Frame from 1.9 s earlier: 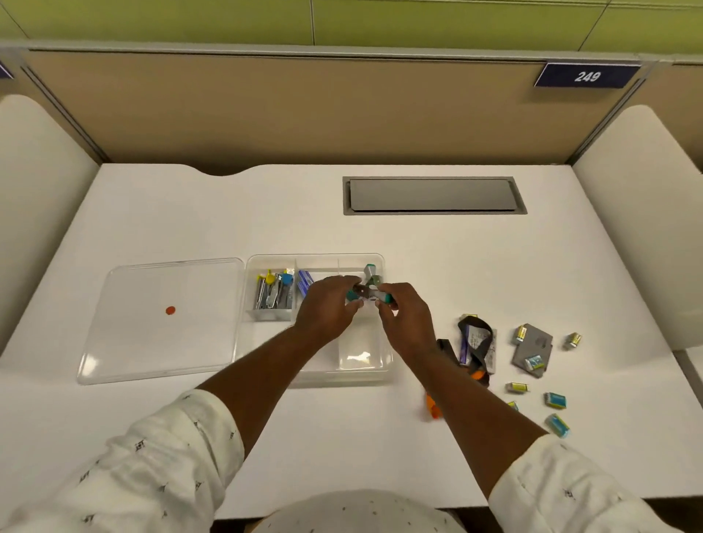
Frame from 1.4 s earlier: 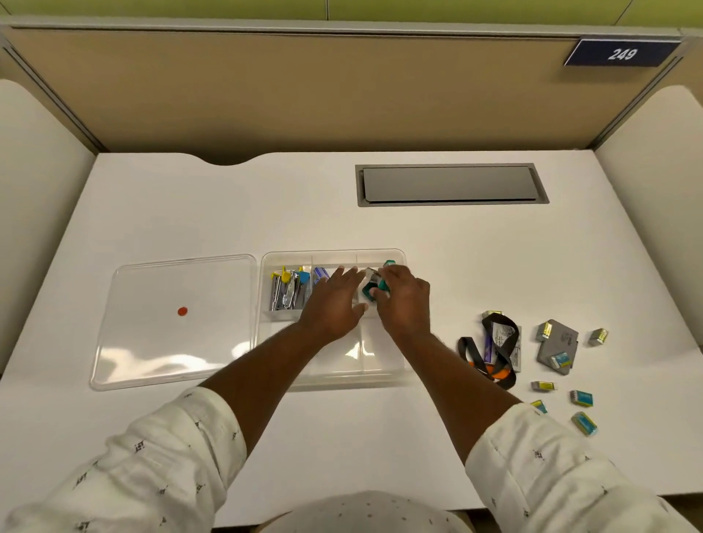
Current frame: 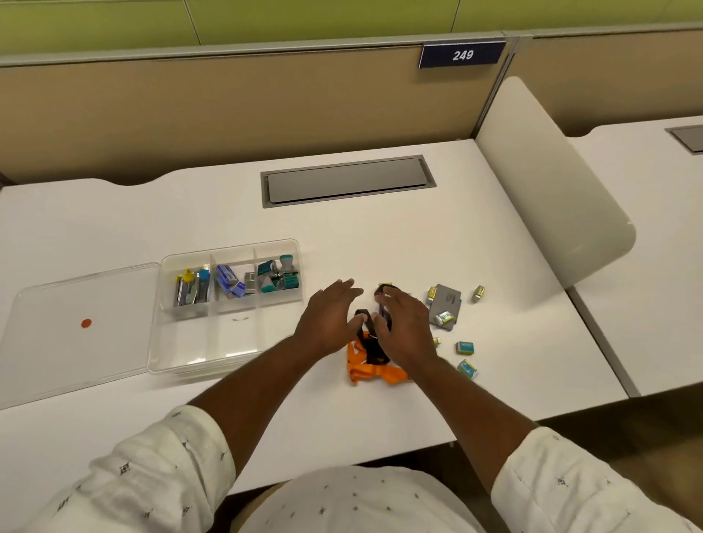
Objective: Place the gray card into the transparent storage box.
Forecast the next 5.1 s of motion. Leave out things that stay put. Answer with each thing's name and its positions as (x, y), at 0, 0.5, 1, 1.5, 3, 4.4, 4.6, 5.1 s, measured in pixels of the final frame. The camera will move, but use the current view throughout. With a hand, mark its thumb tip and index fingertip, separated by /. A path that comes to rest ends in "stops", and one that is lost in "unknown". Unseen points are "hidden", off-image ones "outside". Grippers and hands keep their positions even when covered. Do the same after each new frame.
printed card with purple stripe: (401, 313) (397, 313) (394, 311) (391, 311) (403, 304) (292, 307) (285, 309) (287, 325)
gray card: (445, 307) (445, 307) (445, 307) (445, 307) (436, 310) (315, 278) (309, 282) (297, 294)
left hand: (362, 315)/(359, 288) (399, 320)/(400, 303) (401, 316)/(396, 314) (397, 310)/(380, 293) (412, 300)/(401, 297) (280, 307)/(271, 283) (275, 310)/(267, 290) (276, 321)/(271, 299)
right hand: (378, 316)/(379, 299) (424, 317)/(419, 301) (414, 315)/(413, 289) (399, 327)/(404, 289) (438, 327)/(445, 285) (325, 279)/(315, 256) (318, 281)/(310, 259) (307, 290)/(297, 270)

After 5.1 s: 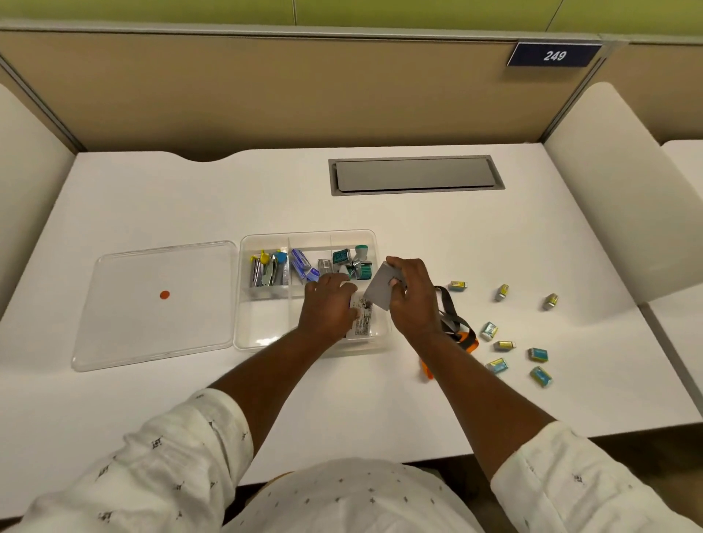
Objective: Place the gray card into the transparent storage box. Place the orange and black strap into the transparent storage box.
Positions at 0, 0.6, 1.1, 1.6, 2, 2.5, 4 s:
printed card with purple stripe: (360, 315) (341, 316) stops
gray card: (381, 286) (360, 315) stops
orange lanyard: (428, 369) (428, 369) (428, 369) (428, 369) (449, 366) (443, 360) (440, 361)
black lanyard: (454, 321) (454, 321) (454, 321) (441, 308) (450, 324) (449, 320) (470, 313)
left hand: (358, 310)/(352, 288) (350, 321)/(339, 283) (356, 318)/(340, 278) (413, 323)/(396, 283) (454, 350)/(440, 310) (451, 366)/(428, 353) (435, 346)/(439, 341)
right hand: (399, 283)/(391, 261) (369, 295)/(361, 288) (374, 306)/(371, 286) (431, 333)/(431, 310) (488, 351)/(471, 318) (457, 350)/(447, 318) (478, 315)/(464, 304)

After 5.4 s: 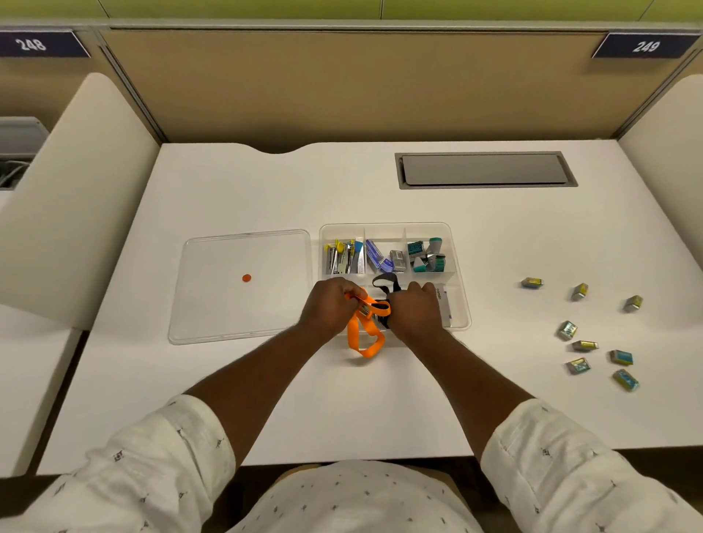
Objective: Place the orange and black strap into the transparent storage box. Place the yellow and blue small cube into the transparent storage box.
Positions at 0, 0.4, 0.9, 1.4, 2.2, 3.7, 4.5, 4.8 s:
orange lanyard: (366, 324) (374, 312) (394, 287) (385, 300) (389, 305) stops
yellow and blue small block: (532, 284) (532, 284) (532, 284) (532, 284) (532, 284) (532, 284) (541, 305) (537, 307)
yellow and blue small block: (580, 291) (580, 291) (580, 291) (580, 291) (580, 291) hidden (572, 305) (575, 299)
left hand: (354, 299)/(363, 295) (364, 286)/(375, 283) (385, 276)/(390, 266) (382, 307)/(389, 281) (400, 307)/(392, 265) (551, 307)/(543, 274) (552, 307)/(549, 291) (551, 313)/(553, 297)
right hand: (382, 308)/(393, 310) (402, 286)/(395, 278) (398, 285)/(397, 266) (384, 306)/(384, 287) (408, 306)/(413, 280) (604, 311)/(584, 280) (589, 308)/(578, 298) (587, 306)/(580, 285)

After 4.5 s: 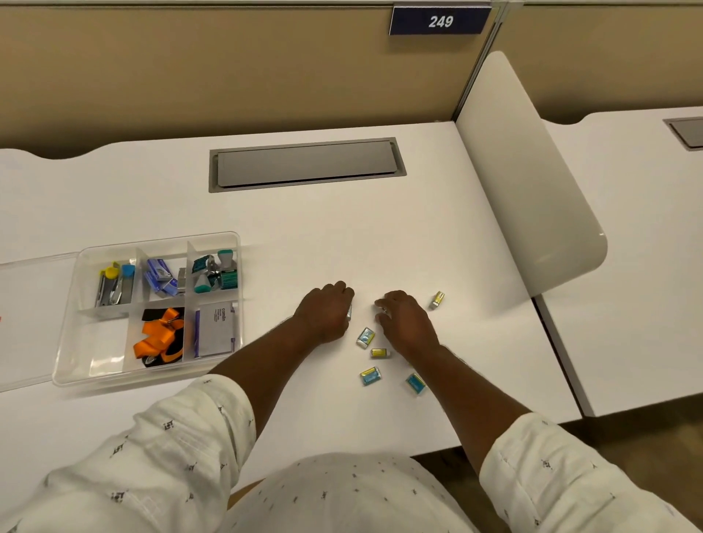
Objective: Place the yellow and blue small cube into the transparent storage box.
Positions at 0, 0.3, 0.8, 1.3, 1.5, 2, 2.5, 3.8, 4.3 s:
yellow and blue small block: (349, 311) (335, 316) (264, 311) (121, 335) (94, 344) (98, 352) stops
yellow and blue small block: (382, 307) (377, 303) (280, 298) (154, 330) (120, 341) (114, 352) (108, 362) stops
yellow and blue small block: (366, 337) (366, 337) (366, 337) (366, 337) (366, 337) (366, 337) (366, 337) (362, 346) (353, 351)
left hand: (343, 316)/(345, 298) (329, 327)/(334, 308) (255, 327)/(254, 297) (96, 360)/(90, 331) (70, 368)/(66, 338) (79, 369)/(75, 327) (169, 369)/(171, 326) (351, 351)/(366, 339) (352, 359)/(350, 347)
right hand: (383, 313)/(379, 301) (373, 313)/(369, 290) (269, 312)/(278, 289) (121, 351)/(131, 321) (86, 364)/(95, 331) (89, 372)/(110, 328) (195, 374)/(209, 341) (388, 365)/(381, 346) (381, 352)/(371, 340)

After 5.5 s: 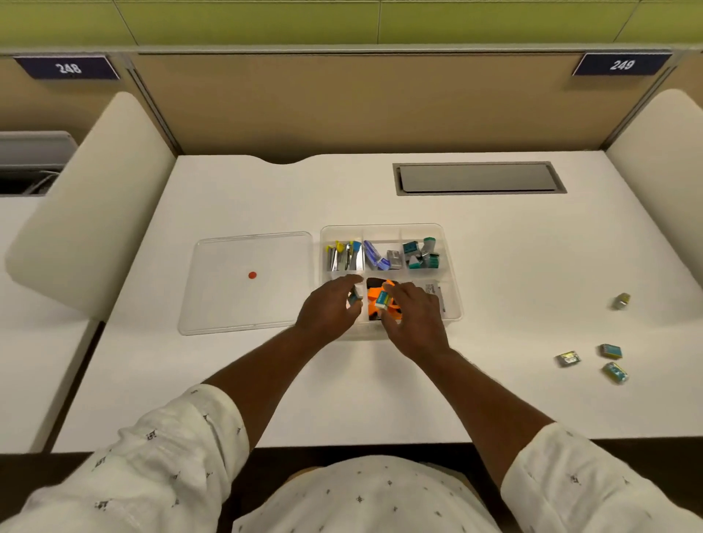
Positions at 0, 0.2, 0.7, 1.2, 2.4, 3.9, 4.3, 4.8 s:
yellow and blue small block: (355, 293) (336, 302) stops
yellow and blue small block: (383, 299) (363, 303) (345, 294) stops
yellow and blue small block: (568, 358) (568, 358) (568, 358) (568, 358) (575, 361) (411, 300) (350, 295) (343, 293)
yellow and blue small block: (616, 373) (616, 373) (616, 373) (616, 373) (620, 372) (433, 301) (378, 300) (355, 297)
left hand: (359, 302)/(357, 278) (342, 306)/(340, 282) (344, 312)/(338, 278) (387, 330)/(384, 292) (571, 370)/(584, 346) (425, 311)/(412, 286) (362, 305)/(352, 283) (352, 302)/(341, 272)
right hand: (380, 311)/(385, 287) (361, 317)/(364, 293) (345, 317)/(358, 286) (388, 334)/(404, 301) (629, 388)/(616, 359) (426, 310)/(432, 291) (370, 309)/(376, 287) (353, 305)/(362, 275)

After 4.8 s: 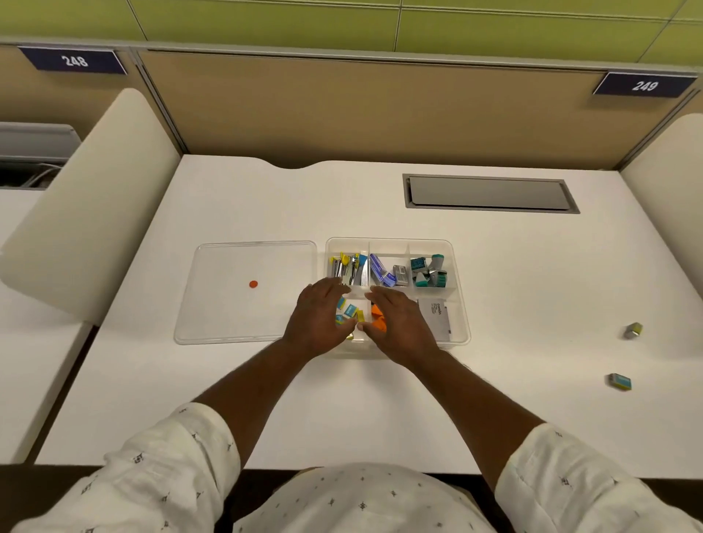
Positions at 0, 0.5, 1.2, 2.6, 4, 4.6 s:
yellow and blue small block: (619, 381) (619, 381) hidden (609, 374) (380, 324) (343, 318)
yellow and blue small block: (633, 331) (633, 331) (633, 331) (634, 357) (416, 328) (366, 315)
left hand: (357, 321)/(347, 289) (415, 316)/(406, 284) (580, 366)/(572, 339) (621, 382)/(617, 363) (386, 331)/(386, 306) (354, 327)/(350, 299)
right hand: (358, 324)/(369, 292) (437, 335)/(445, 304) (592, 356)/(592, 332) (636, 362)/(632, 348) (404, 335)/(407, 319) (357, 325)/(361, 303)

